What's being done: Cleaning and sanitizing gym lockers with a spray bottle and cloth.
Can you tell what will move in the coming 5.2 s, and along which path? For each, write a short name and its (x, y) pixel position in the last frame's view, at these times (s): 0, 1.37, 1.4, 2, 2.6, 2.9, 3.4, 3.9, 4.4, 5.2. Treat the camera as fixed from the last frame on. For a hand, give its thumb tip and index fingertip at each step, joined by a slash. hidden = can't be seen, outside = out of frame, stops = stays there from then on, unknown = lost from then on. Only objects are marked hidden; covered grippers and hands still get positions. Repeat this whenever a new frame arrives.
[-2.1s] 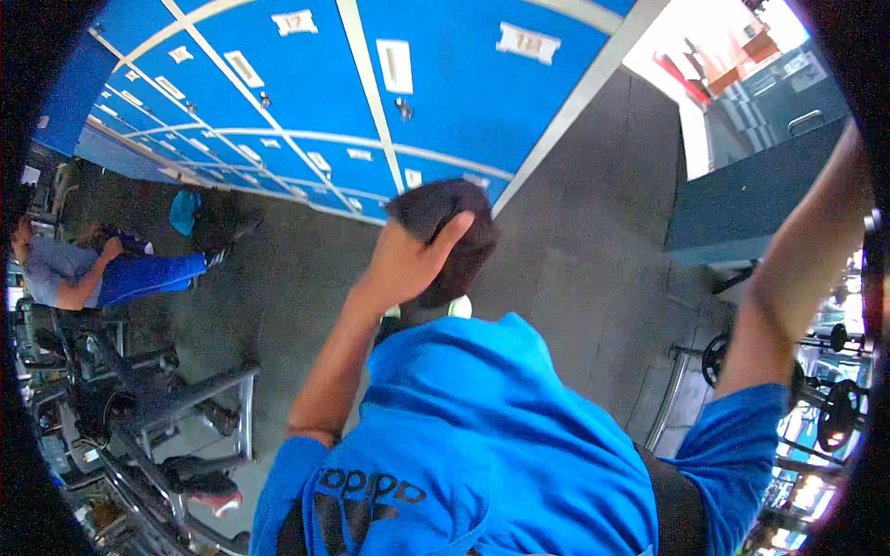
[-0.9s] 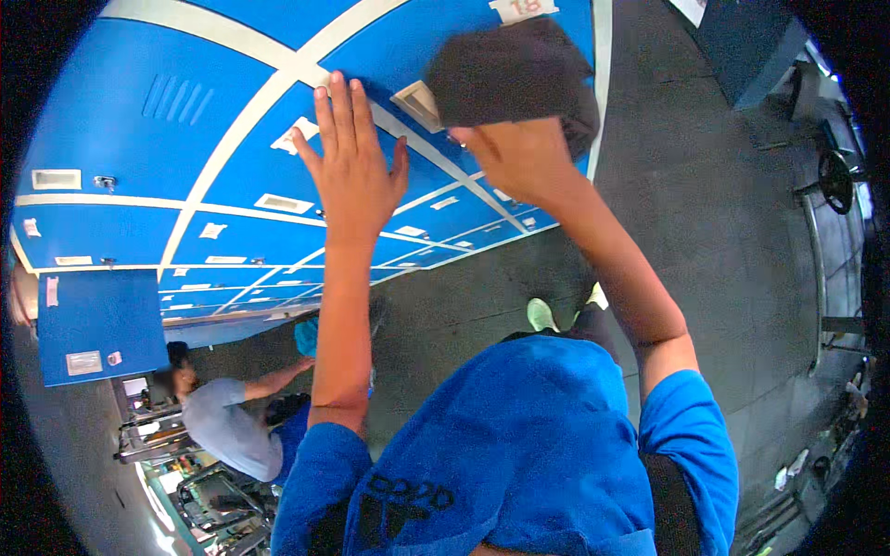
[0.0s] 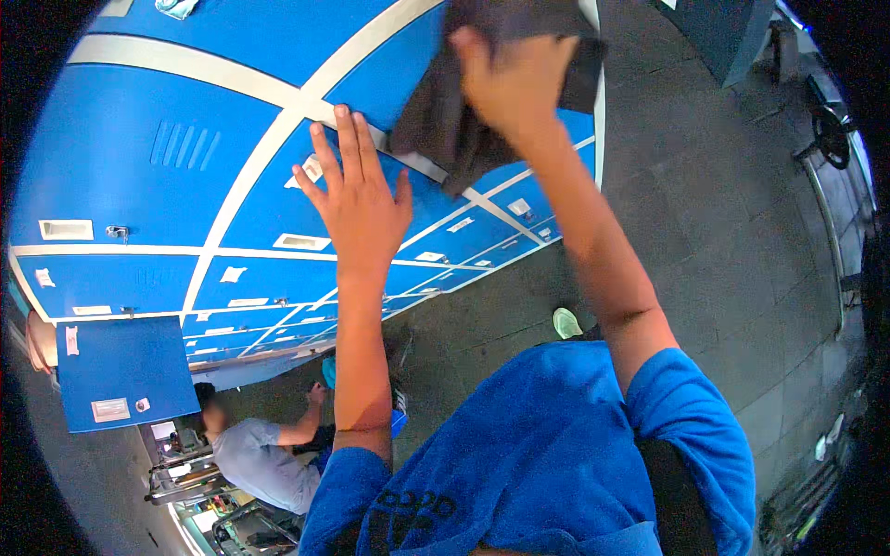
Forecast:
dark gray cleaning cloth: (494, 86) (590, 91) (590, 96) (590, 94) (578, 111) (580, 139) (580, 140) (601, 82) (475, 100) (482, 97)
right hand: (454, 53)/(494, 55) (551, 62)/(549, 53) (559, 80)/(561, 66) (565, 81)/(563, 90) (557, 60)/(557, 74) (573, 103)/(568, 98) (574, 108)/(571, 110) (580, 90)/(572, 68) (472, 125)/(443, 114) (460, 108)/(442, 104)

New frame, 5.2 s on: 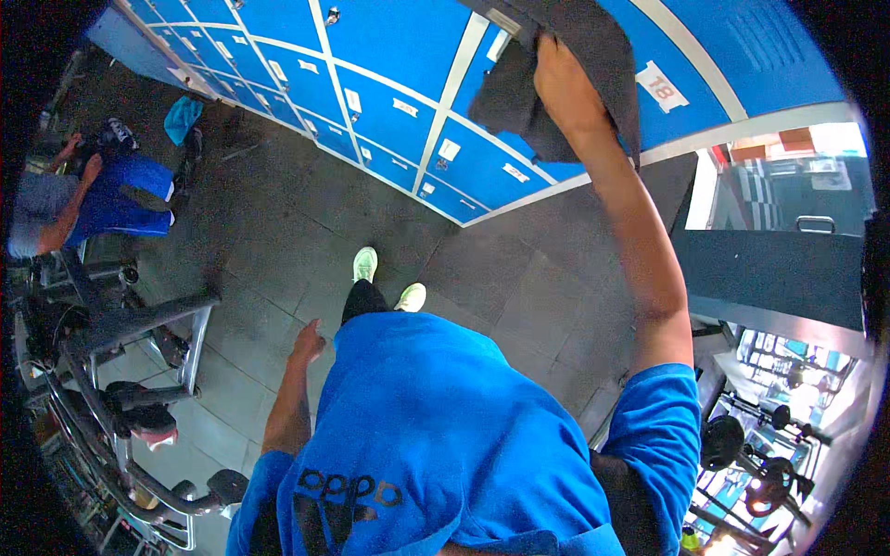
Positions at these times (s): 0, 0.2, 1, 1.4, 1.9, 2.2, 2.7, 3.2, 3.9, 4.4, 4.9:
dark gray cleaning cloth: (559, 76) (534, 93) (526, 93) (510, 123) (531, 77) (527, 142) (519, 105) (461, 122) (586, 135) (594, 156) (549, 185)
left hand: (319, 340)/(316, 316) (323, 343)/(322, 326) (315, 343)/(315, 329) (316, 336)/(317, 324) (312, 300)/(313, 292) (295, 347)/(296, 343) (318, 330)/(317, 322) (313, 344)/(313, 333) (365, 287)/(369, 272) (309, 312)/(309, 297) (303, 313)/(306, 305)
right hand: (541, 61)/(536, 46) (519, 80)/(513, 59) (530, 102)/(521, 71) (520, 150)/(519, 138) (522, 57)/(548, 58) (518, 149)/(514, 145) (525, 105)/(534, 91) (468, 136)/(465, 120) (579, 140)/(587, 136) (572, 138)/(596, 124) (577, 168)/(596, 161)

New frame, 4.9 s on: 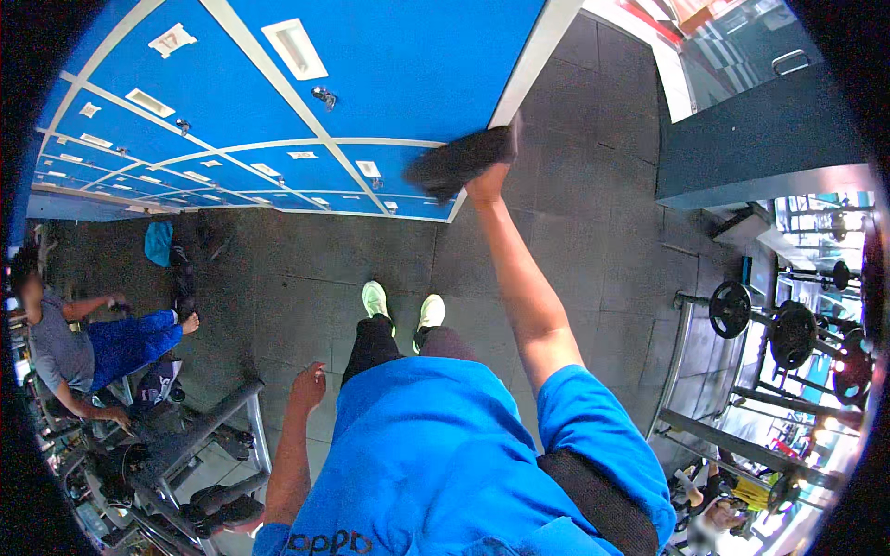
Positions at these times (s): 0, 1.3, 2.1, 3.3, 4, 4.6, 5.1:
dark gray cleaning cloth: (463, 157) (490, 140) (471, 186) (401, 217) (413, 113) (383, 41) (407, 69)
left hand: (321, 377)/(322, 367) (325, 380)/(323, 372) (328, 360)/(327, 352) (430, 241)/(429, 218) (460, 116)/(435, 89) (460, 50)/(432, 27) (458, 79)/(431, 42)
right hand: (483, 122)/(503, 102) (514, 116)/(486, 106) (487, 167)/(490, 160) (423, 275)/(421, 252) (520, 282)/(507, 265) (483, 288)/(470, 273) (493, 278)/(482, 261)

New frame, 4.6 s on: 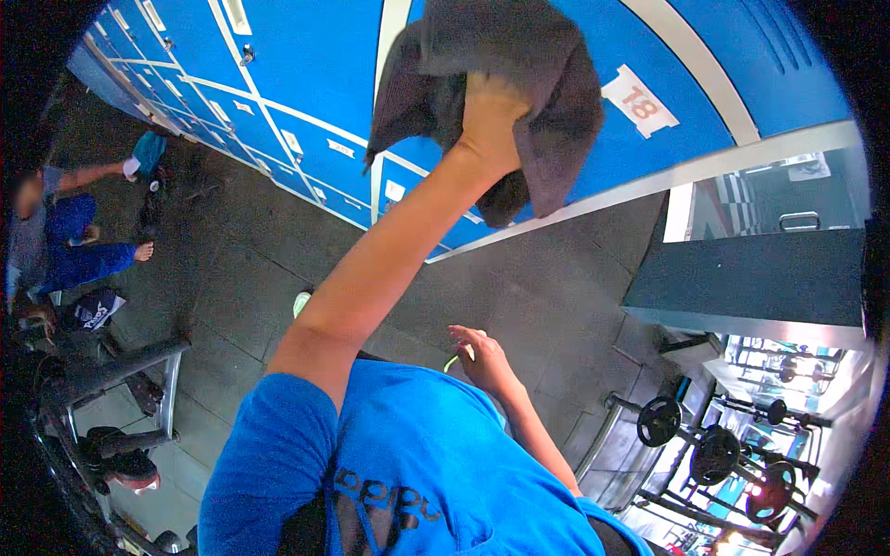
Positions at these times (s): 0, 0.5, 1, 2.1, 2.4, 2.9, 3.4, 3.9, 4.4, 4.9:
dark gray cleaning cloth: (489, 86) (494, 123) (472, 154) (501, 110) (511, 154) (486, 149) (464, 160) (467, 96) (484, 102) (481, 156)
left hand: (553, 134)/(538, 98) (532, 156)/(529, 111) (511, 177)/(518, 137) (499, 82)/(528, 70) (517, 175)/(532, 154) (512, 165)/(520, 141) (503, 178)/(500, 143) (529, 113)/(517, 75) (513, 130)/(505, 113) (521, 188)/(537, 158)
right hand: (460, 347)/(453, 329) (472, 342)/(468, 323) (464, 344)/(457, 325) (488, 317)/(486, 297) (478, 328)/(475, 308) (467, 329)/(464, 308) (466, 337)/(460, 318) (469, 333)/(462, 315) (471, 332)/(464, 313) (465, 341)/(460, 322)

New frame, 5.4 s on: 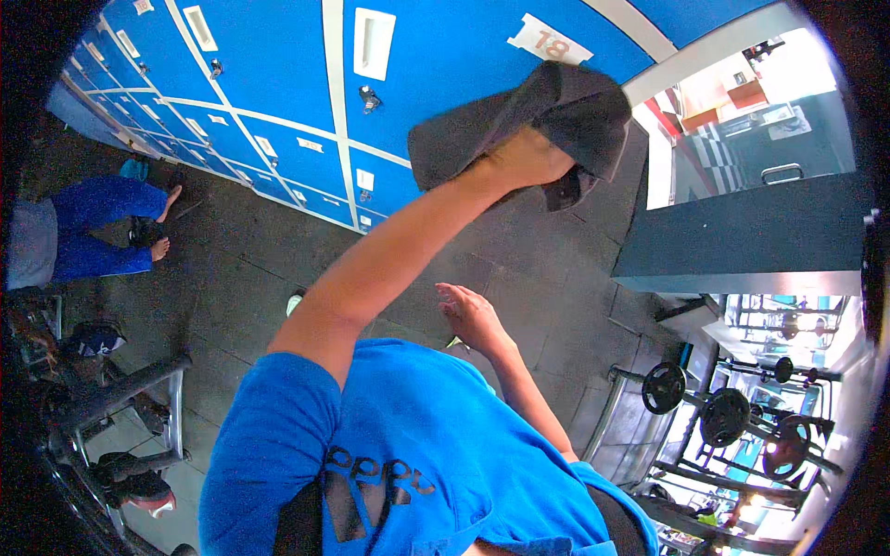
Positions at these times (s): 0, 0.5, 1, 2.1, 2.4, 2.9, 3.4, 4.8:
dark gray cleaning cloth: (535, 122) (479, 163) (585, 89) (428, 136) (458, 165) (486, 150) (485, 151) hidden
left hand: (577, 149)/(589, 125) (506, 181)/(518, 166) (620, 128)/(644, 103) (490, 162)/(481, 138) (498, 201)/(502, 161) (514, 188)/(530, 155) (428, 229)/(431, 206) (292, 349)/(296, 351)
right hand: (446, 307)/(441, 288) (457, 322)/(451, 305) (454, 298)/(444, 281) (440, 306)/(431, 292) (454, 289)/(447, 274) (502, 206)/(520, 186) (451, 161)/(459, 118) unknown

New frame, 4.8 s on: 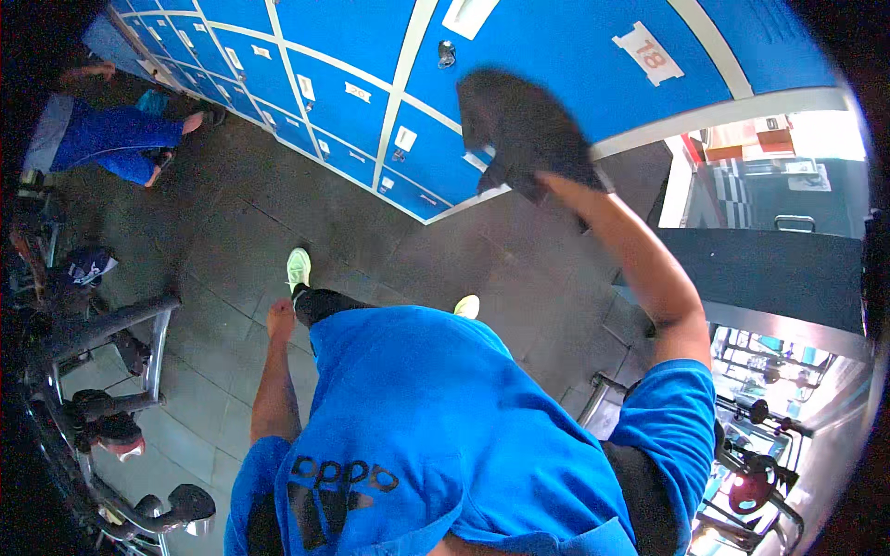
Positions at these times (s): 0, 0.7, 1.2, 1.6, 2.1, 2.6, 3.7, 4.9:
dark gray cleaning cloth: hidden hidden hidden (536, 150) (595, 111) (634, 109) (509, 128) (434, 101)
left hand: (286, 303)/(290, 306) (292, 294)/(291, 294) (288, 307)/(289, 313) (296, 297)/(299, 298) (278, 315)/(280, 310) (295, 299)/(294, 315) (290, 311)/(292, 311) (290, 326)/(295, 328)

